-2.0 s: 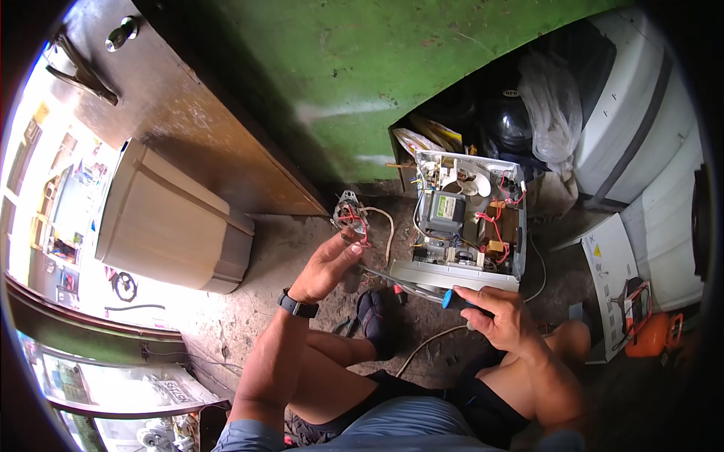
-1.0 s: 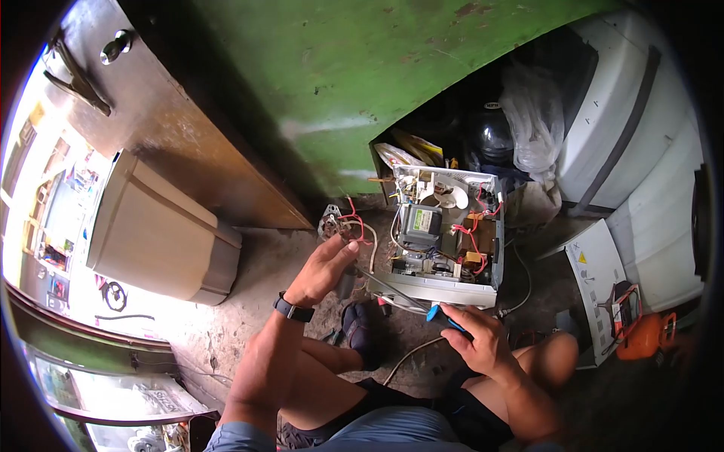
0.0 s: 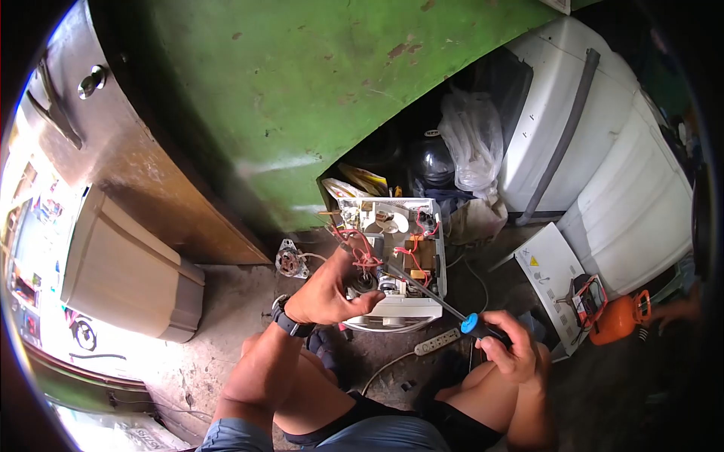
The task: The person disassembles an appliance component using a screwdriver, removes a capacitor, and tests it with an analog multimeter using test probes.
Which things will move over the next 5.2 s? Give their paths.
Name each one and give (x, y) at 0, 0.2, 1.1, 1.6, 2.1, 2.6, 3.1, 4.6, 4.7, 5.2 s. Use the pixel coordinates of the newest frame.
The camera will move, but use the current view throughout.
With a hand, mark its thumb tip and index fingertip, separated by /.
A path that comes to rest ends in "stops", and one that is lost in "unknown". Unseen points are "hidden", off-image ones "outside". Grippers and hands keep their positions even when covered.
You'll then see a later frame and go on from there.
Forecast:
long screwdriver with blue and black handle: (455, 314) (456, 327) (453, 322) (435, 329) (440, 326) (429, 331) (444, 331) (453, 325) (453, 326) (445, 322)
metal capacitor with red wires: (361, 271) (356, 275) (361, 274) (365, 271) (364, 272) (361, 274) (360, 279) (374, 324) stops
left hand: (380, 301)/(370, 268) (375, 295)/(372, 262) (374, 291)/(376, 263) (374, 286)/(373, 250) (370, 287)/(370, 245) (369, 288)/(371, 257) (378, 301)/(372, 257) (377, 340)/(378, 317) (382, 340)/(381, 318) (371, 338)/(382, 312)
right hand: (482, 340)/(480, 323) (487, 354)/(490, 327) (483, 348)/(483, 319) (454, 360)/(460, 331) (459, 354)/(463, 326) (442, 358)/(450, 333) (465, 357)/(469, 332) (489, 332)/(474, 313) (487, 333)/(473, 314) (480, 328)/(465, 309)

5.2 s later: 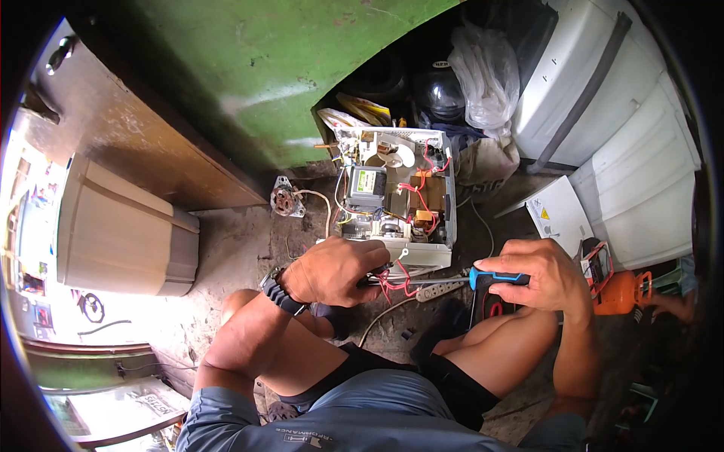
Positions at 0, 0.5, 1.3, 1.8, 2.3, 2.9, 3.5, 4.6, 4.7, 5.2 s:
long screwdriver with blue and black handle: (457, 279) (458, 268) (451, 278) (476, 245) (459, 183) (469, 180) (516, 297) (450, 245) (448, 244) (456, 249)
metal capacitor with red wires: (371, 276) (363, 253) (354, 241) (361, 249) (394, 249) (389, 246) (381, 223) (347, 210) (352, 208) (348, 215)
left hand: (370, 291)/(384, 261) (375, 271)/(367, 243) (368, 260)/(368, 224) (390, 295)/(384, 207) (415, 279)/(407, 224) (407, 270)/(399, 230) (396, 238)/(380, 200) (358, 212)/(358, 189) (362, 213)/(360, 195) (373, 227)/(358, 194)
right hand: (496, 290)/(481, 266) (494, 285)/(484, 259) (474, 303)/(478, 273) (474, 298)/(467, 269) (417, 230)/(438, 210) (436, 241)/(456, 216) (527, 339)/(529, 299) (473, 270)/(466, 235) stops

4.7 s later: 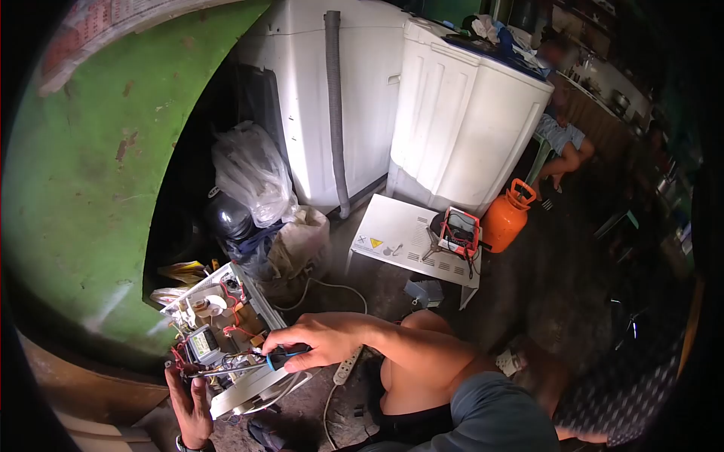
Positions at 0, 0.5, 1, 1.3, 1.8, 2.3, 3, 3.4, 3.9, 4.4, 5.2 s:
long screwdriver with blue and black handle: (257, 365) (268, 363) (268, 373) (265, 377) (259, 386) (264, 385) (266, 387) (267, 386) (274, 387) (264, 389) (234, 338)
metal capacitor with red wires: (189, 377) (193, 382) (195, 389) (196, 384) (197, 385) (192, 387) (209, 400) (205, 404) (216, 400) (204, 402) (238, 379)
left hand: (195, 378)/(189, 364) (214, 380)/(190, 363) (217, 389)/(192, 370) (217, 387)/(198, 373) (213, 383)/(189, 366) (212, 390)/(199, 373) (222, 403)/(220, 399) (232, 415)/(215, 392) (234, 404)/(216, 385) (215, 398)/(214, 387) (255, 383)/(223, 358)
right hand: (291, 370)/(270, 354) (295, 365)/(267, 352) (300, 376)/(278, 360) (293, 384)/(272, 366) (283, 396)/(264, 376) (290, 391)/(270, 373) (300, 390)/(269, 380) (298, 385)/(271, 374) (306, 386)/(276, 378) (294, 395)/(271, 380) (240, 376)/(238, 349)

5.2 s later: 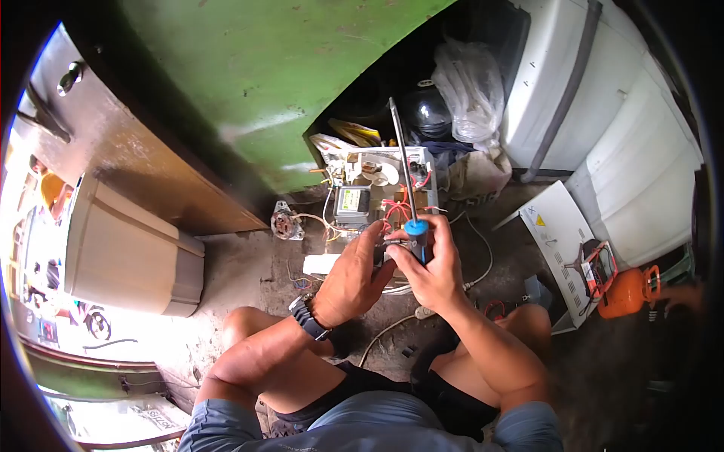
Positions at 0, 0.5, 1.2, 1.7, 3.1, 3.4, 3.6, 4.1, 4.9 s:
long screwdriver with blue and black handle: (413, 211) (434, 192) (465, 251) (440, 275) (417, 279) (406, 287) (403, 293) (429, 305) (485, 304)
metal capacitor with red wires: (382, 252) (390, 251) (353, 265) (337, 273) (333, 272) (331, 271) (332, 268) (323, 266) (363, 267)
left hand: (392, 266)/(381, 224) (401, 261)/(389, 224) (348, 246)/(365, 246) (326, 244)/(340, 247) (328, 248)/(339, 252) (325, 245)/(335, 243) (325, 240)/(337, 239) (339, 263)/(334, 233) (390, 286)/(367, 244)
right hand: (390, 250)/(408, 224) (394, 232)/(417, 210) (463, 285)/(475, 254) (457, 300)/(468, 264) (430, 301)/(444, 280) (412, 312)/(424, 291) (406, 317)/(418, 299) (437, 340)/(443, 297) (518, 337)/(505, 288)

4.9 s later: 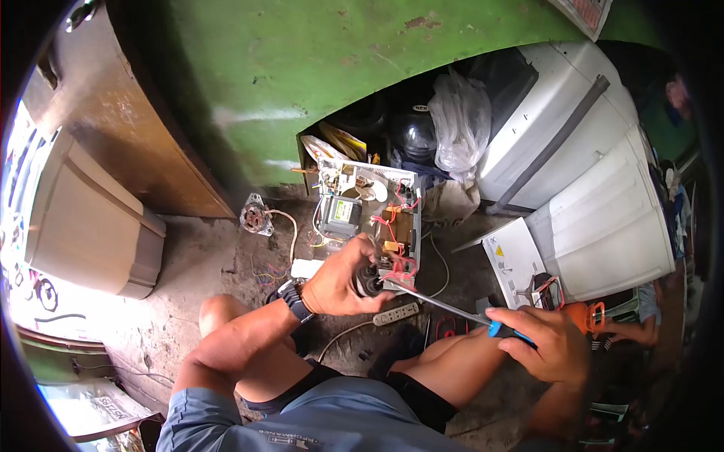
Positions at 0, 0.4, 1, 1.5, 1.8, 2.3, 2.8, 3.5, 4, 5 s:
long screwdriver with blue and black handle: (477, 320) (477, 310) (449, 291) (446, 286) (439, 285) (447, 287) (446, 287) (467, 281) (429, 265) (527, 252)
metal capacitor with red wires: (366, 280) (368, 273) (365, 269) (363, 262) (362, 259) (364, 264) (363, 265) (354, 257) (379, 283) (390, 297)
small metal mounting bracket: hidden hidden hidden hidden hidden hidden hidden hidden (397, 276) (508, 262)
left hand: (388, 299)/(374, 261) (387, 293)/(378, 253) (378, 284)/(373, 251) (377, 269)/(367, 241) (370, 265)/(364, 239) (372, 272)/(370, 246) (371, 270)/(365, 249) (368, 256)/(361, 242) (394, 290)/(388, 274) (398, 316)/(398, 291)
right hand: (500, 345)/(494, 309) (499, 338)/(490, 305) (474, 318)/(460, 289) (470, 313)/(455, 283) (458, 313)/(447, 283) (466, 311)/(453, 284) (466, 308)/(455, 283) (482, 310)/(477, 276) (410, 292)/(429, 267) (518, 248)/(535, 238)

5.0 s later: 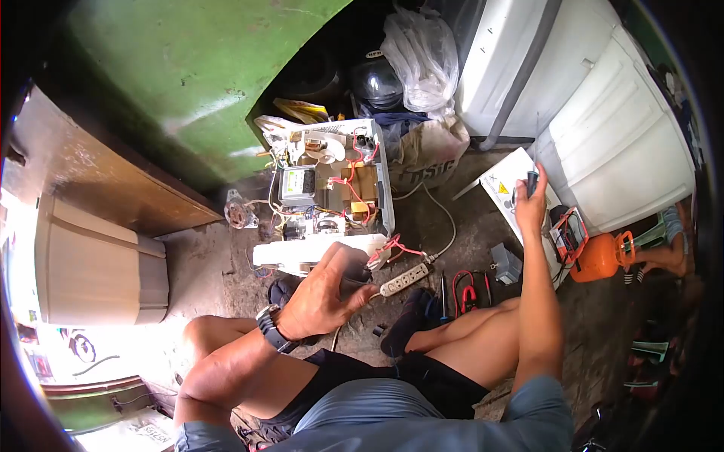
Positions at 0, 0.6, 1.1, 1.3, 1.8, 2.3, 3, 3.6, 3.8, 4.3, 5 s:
long screwdriver with blue and black handle: (532, 183) (407, 208) (401, 213) (403, 211) (441, 302) (418, 350) (403, 333) (410, 332) (407, 332) (401, 338) (412, 346)
metal capacitor with red wires: (354, 269) (355, 294) (346, 295) (349, 300) (313, 292) (303, 298) (312, 290) (303, 292) (301, 291) (306, 286) (300, 294)
left hand: (370, 291)/(363, 259) (368, 306)/(364, 275) (372, 308)/(354, 280) (372, 316)/(360, 287) (316, 296)/(323, 264) (325, 315)/(311, 278) (333, 298)/(323, 273) (329, 304)/(318, 276) (327, 304)/(320, 280) (330, 302)/(325, 270) (326, 309)/(320, 273)
right hand: (520, 181)/(538, 164) (374, 266)/(382, 260) (365, 275)/(375, 267) (370, 277)/(381, 268) (459, 345)/(470, 303) (443, 382)/(441, 347) (420, 361)/(421, 337) (434, 355)/(431, 332) (430, 353)/(424, 334) (418, 362)/(420, 341) (434, 372)/(434, 344)

